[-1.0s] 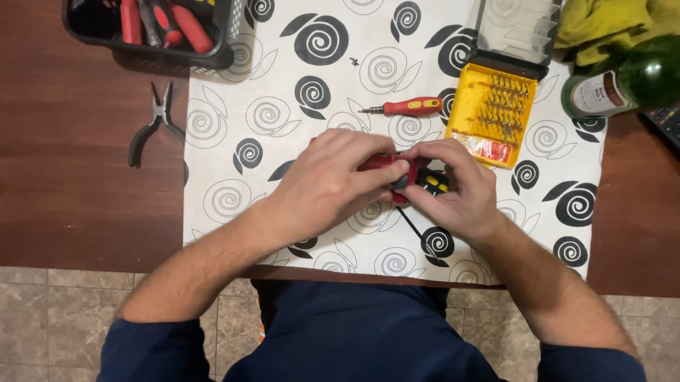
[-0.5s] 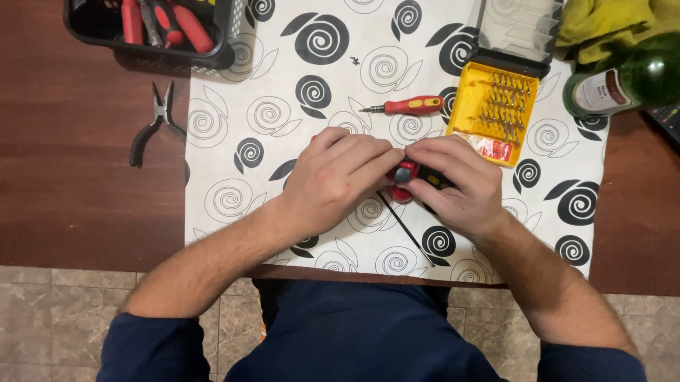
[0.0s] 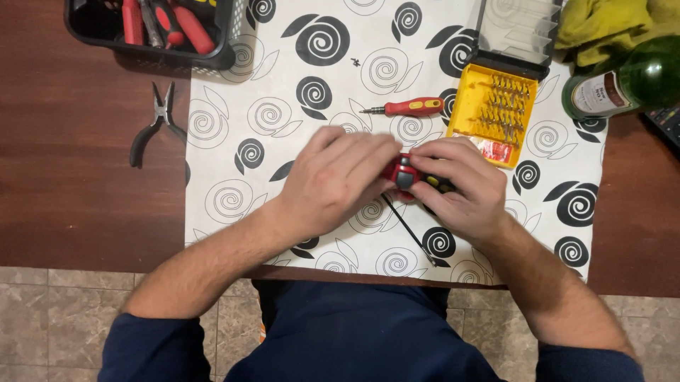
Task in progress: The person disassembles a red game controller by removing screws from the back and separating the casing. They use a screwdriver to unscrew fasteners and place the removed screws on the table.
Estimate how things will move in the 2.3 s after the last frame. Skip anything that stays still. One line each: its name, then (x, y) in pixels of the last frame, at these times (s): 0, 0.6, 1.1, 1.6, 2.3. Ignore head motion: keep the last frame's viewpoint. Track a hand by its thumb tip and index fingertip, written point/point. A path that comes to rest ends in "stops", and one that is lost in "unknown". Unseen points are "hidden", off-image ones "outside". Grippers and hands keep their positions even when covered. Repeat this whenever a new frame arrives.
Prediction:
red game controller: (376, 170) (376, 170) (376, 171) (381, 158) (386, 160)
left hand: (401, 183)/(400, 144) (404, 198)/(408, 165) (398, 195)/(405, 159) (385, 187)/(400, 128) (395, 191)/(402, 131)
right hand: (405, 182)/(410, 161) (412, 199)/(433, 194) (405, 193)/(420, 191) (421, 183)/(412, 123) (420, 185)/(414, 132)

